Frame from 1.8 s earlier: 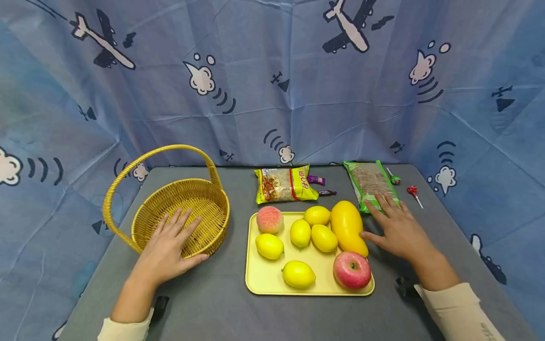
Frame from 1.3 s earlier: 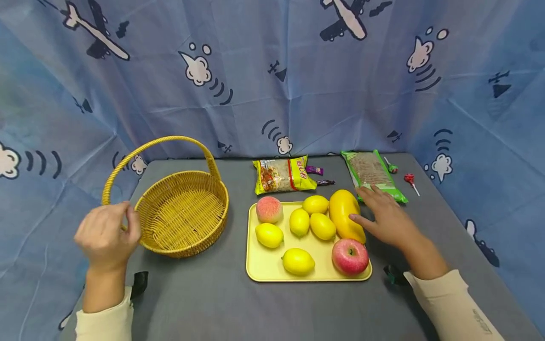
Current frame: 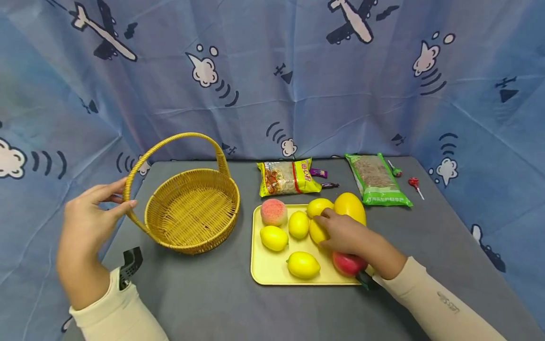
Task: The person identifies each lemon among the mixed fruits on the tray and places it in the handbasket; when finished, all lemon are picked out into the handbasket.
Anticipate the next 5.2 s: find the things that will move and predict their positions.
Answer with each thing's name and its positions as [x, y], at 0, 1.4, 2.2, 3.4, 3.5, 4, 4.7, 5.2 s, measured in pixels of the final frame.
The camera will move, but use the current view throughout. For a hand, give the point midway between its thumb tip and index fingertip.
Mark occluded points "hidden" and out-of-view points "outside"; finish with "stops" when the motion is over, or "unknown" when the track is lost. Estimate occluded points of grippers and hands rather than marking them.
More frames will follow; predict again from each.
yellow wicker basket: [192, 209] [205, 200] stops
yellow lemon: [319, 230] [261, 211] [214, 205] [224, 199] stops
yellow lemon: [319, 207] [319, 207] [319, 207] [319, 207] [319, 208] [317, 210] [283, 188] [224, 194]
left hand: [144, 189] [162, 182] [167, 181] stops
right hand: [325, 231] [266, 211] [220, 205] [285, 206] [294, 207] [322, 210] [290, 191] [233, 195]

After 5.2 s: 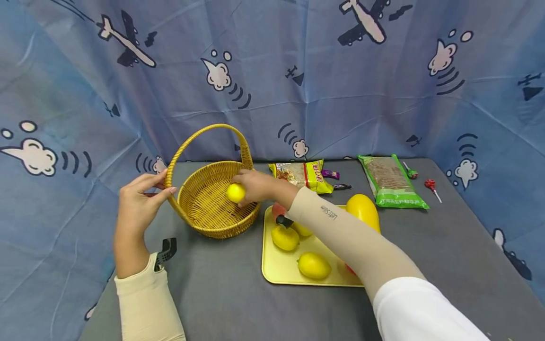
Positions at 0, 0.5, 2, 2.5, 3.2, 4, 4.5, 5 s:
yellow lemon: [236, 193] [223, 200] [218, 198] stops
yellow lemon: [302, 228] hidden [308, 231] [271, 207] [238, 205] stops
right hand: [245, 195] [237, 195] [314, 231] [279, 210] [244, 201] [277, 222] [291, 237] [289, 244]

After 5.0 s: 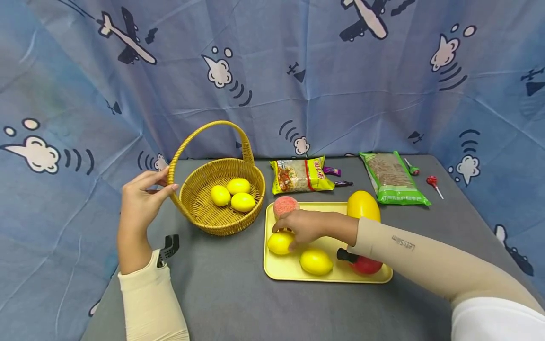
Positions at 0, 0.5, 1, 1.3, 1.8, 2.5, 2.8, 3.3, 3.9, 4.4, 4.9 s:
yellow lemon: [281, 243] [262, 220] [229, 202] [225, 212] [218, 217] stops
right hand: [291, 241] [272, 219] [240, 201] [239, 202] [256, 208] [298, 222] [295, 210] [287, 210] [291, 211] [308, 244] [319, 264]

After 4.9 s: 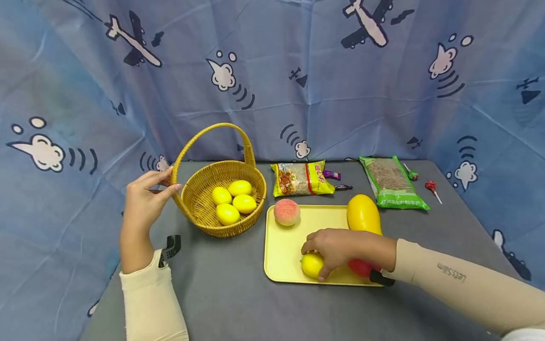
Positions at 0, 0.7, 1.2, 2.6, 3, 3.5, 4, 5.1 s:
yellow lemon: [314, 265] [263, 220] [239, 204] [238, 215] stops
red apple: [364, 263] [364, 263] [364, 263] [364, 263] [364, 263] [364, 263] [363, 258] [343, 230]
right hand: [319, 266] [270, 220] [246, 205] [300, 207] [338, 218] [357, 236] [366, 260] [345, 231]

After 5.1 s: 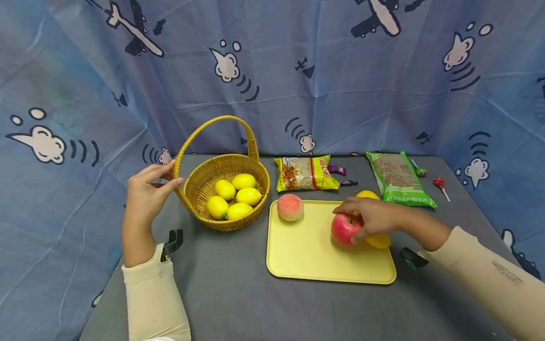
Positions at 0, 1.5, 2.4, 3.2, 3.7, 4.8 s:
red apple: [347, 229] [339, 217] stops
right hand: [350, 229] [340, 217] [338, 216] [338, 216] [347, 215] [354, 214]

